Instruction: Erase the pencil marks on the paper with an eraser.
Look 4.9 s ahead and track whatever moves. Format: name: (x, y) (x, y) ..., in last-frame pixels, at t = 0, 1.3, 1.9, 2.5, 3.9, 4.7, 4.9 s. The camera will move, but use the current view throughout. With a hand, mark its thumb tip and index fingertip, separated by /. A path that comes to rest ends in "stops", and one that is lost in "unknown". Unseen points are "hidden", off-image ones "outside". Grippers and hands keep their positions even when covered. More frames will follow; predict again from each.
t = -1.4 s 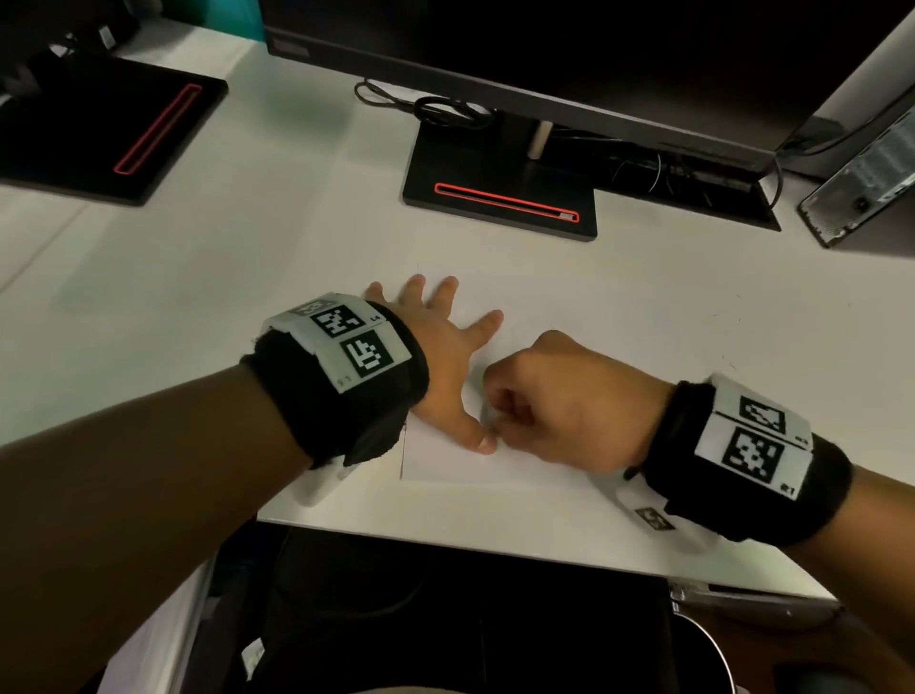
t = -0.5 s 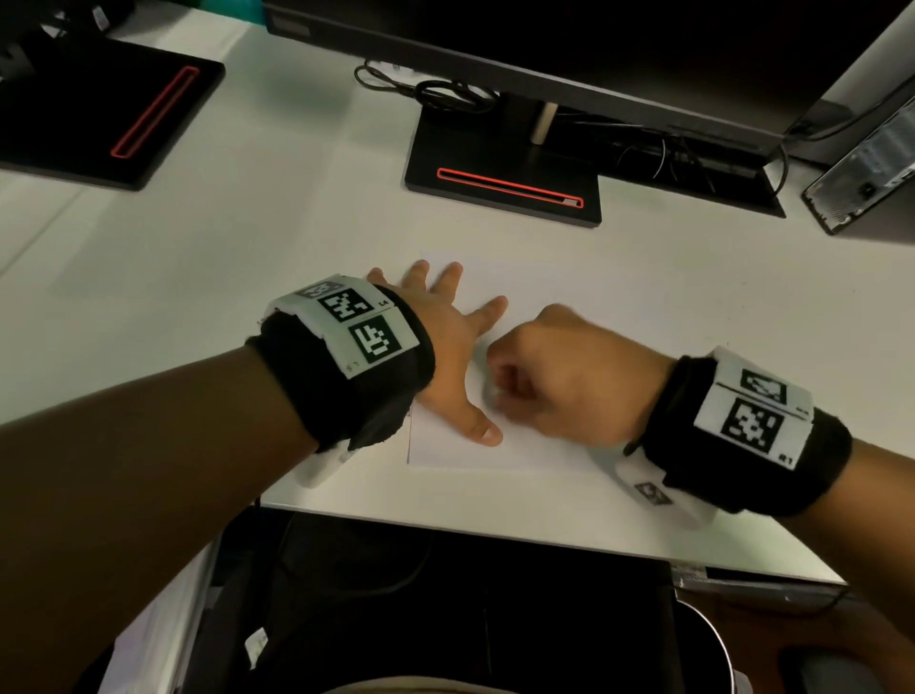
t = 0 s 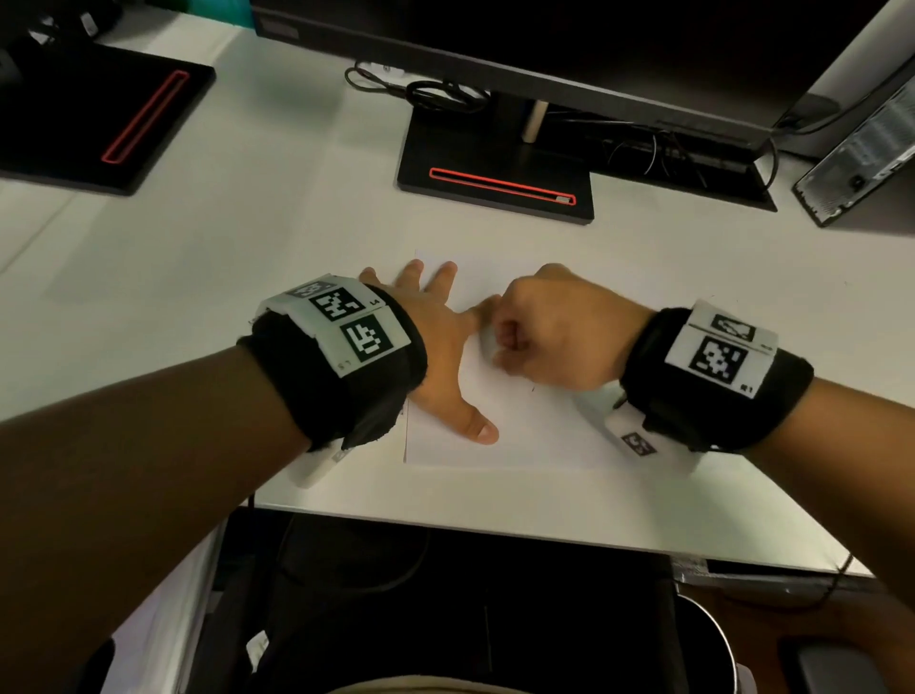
left hand: (498, 438)/(494, 300) (497, 433)/(471, 274) (497, 431)/(468, 277) (499, 433)/(470, 278) (517, 424)/(494, 290) (515, 423)/(501, 279) (516, 423)/(502, 280)
right hand: (500, 351)/(518, 358) (476, 336)/(498, 350) (477, 333)/(515, 352) (487, 351)/(527, 371) (550, 337)/(584, 345) (533, 317)/(564, 323) (533, 320)/(568, 323)

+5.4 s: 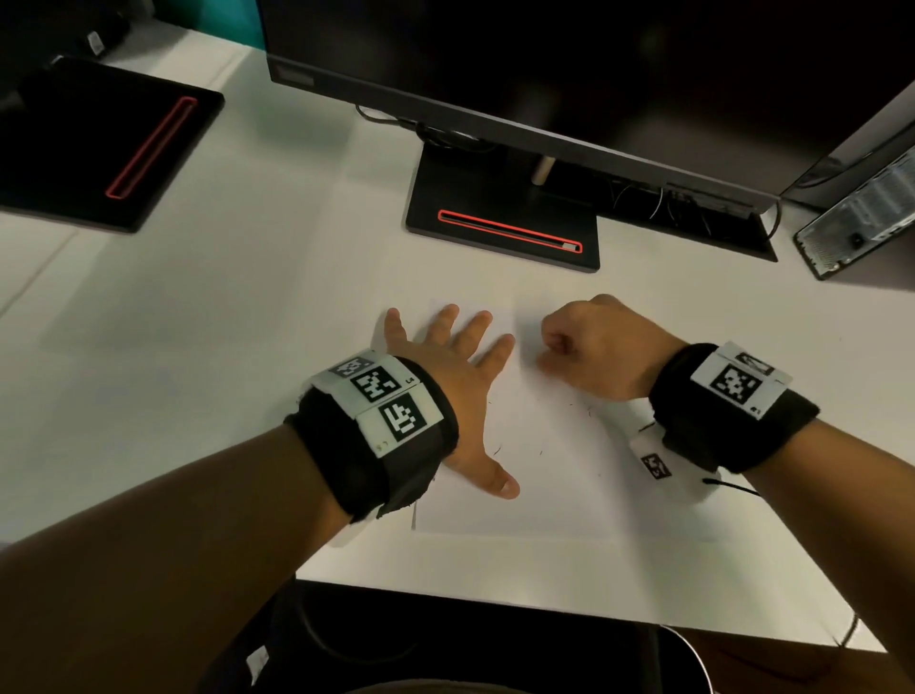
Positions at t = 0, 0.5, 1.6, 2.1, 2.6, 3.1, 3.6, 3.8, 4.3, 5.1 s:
left hand: (516, 488)/(506, 334) (519, 487)/(503, 339) (517, 486)/(492, 324) (516, 485)/(491, 324) (517, 485)/(491, 325) (518, 484)/(491, 326) (518, 485)/(491, 325) (521, 484)/(492, 324) (494, 468)/(461, 308) (497, 457)/(457, 299)
right hand: (538, 354)/(568, 364) (498, 398)/(516, 404) (532, 359)/(562, 375) (540, 335)/(567, 351) (513, 328)/(544, 353) (492, 364)/(531, 387) (500, 351)/(536, 371) (504, 364)/(536, 386) (503, 370)/(536, 391) (462, 313)/(502, 332)

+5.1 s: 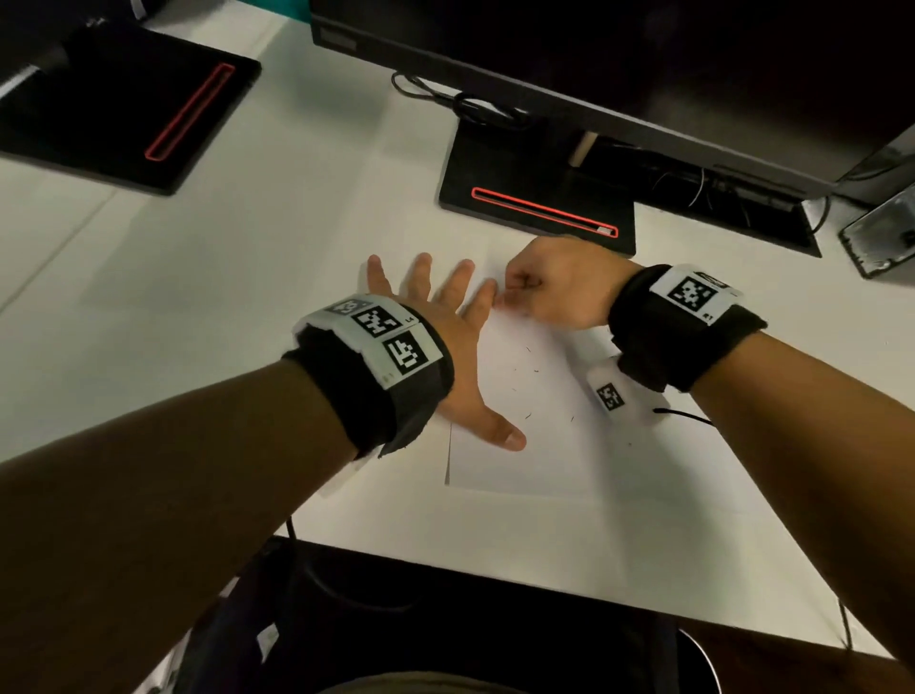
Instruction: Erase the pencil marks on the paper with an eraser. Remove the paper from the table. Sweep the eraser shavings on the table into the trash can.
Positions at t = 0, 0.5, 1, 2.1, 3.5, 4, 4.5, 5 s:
white paper sheet: (592, 392) (592, 392) (592, 392) (725, 343) (629, 188) (257, 231) (290, 273) (290, 273)
small white eraser: hidden hidden hidden hidden (889, 215) (325, 253) (317, 261) (317, 261)
dark eraser shavings: (545, 389) (545, 389) (545, 389) (701, 378) (618, 418) stops
left hand: (525, 437)/(489, 277) (522, 435)/(483, 275) (523, 439)/(484, 277) (600, 270)/(635, 234) (515, 136)/(503, 58) (146, 257)/(118, 230) (303, 283)/(269, 208) unknown
right hand: (493, 292)/(533, 313) (495, 283)/(525, 312) (521, 288)/(546, 312) (815, 366)/(815, 386) (910, 207)/(895, 239) (325, 257)/(334, 261) (405, 274)/(410, 278) unknown

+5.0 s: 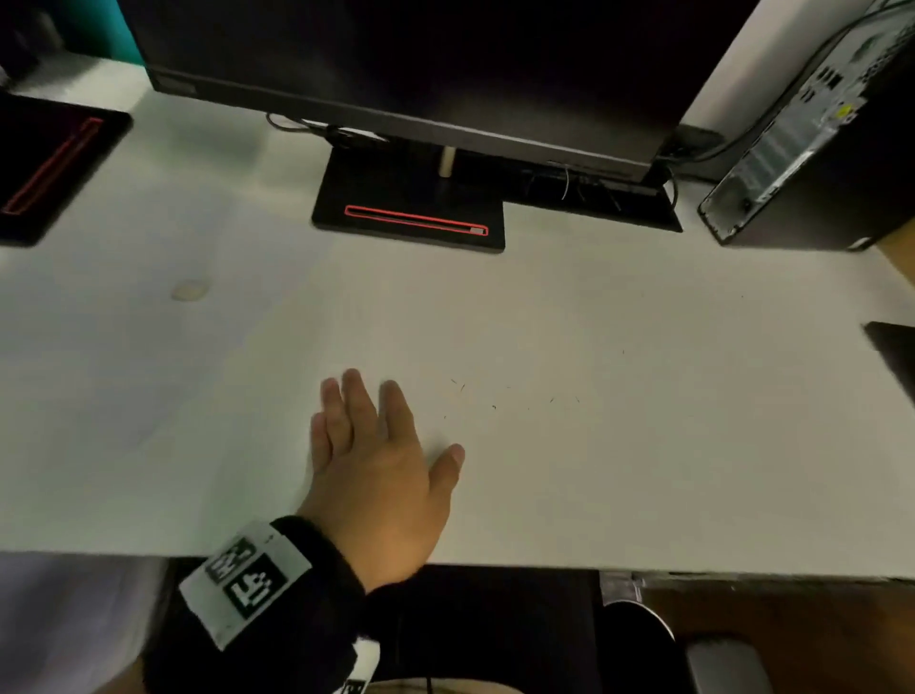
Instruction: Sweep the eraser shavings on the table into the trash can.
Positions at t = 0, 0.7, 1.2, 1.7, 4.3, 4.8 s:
dark eraser shavings: (479, 396) (479, 396) hidden hidden hidden (683, 414)

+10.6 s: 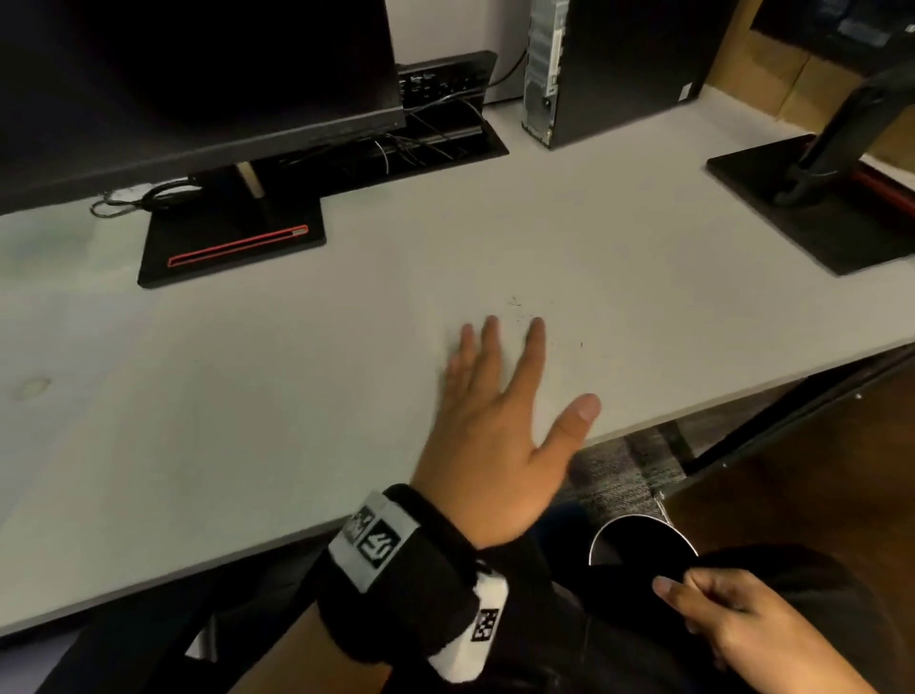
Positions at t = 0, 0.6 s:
left hand: (586, 403)/(535, 317) (613, 388)/(542, 312)

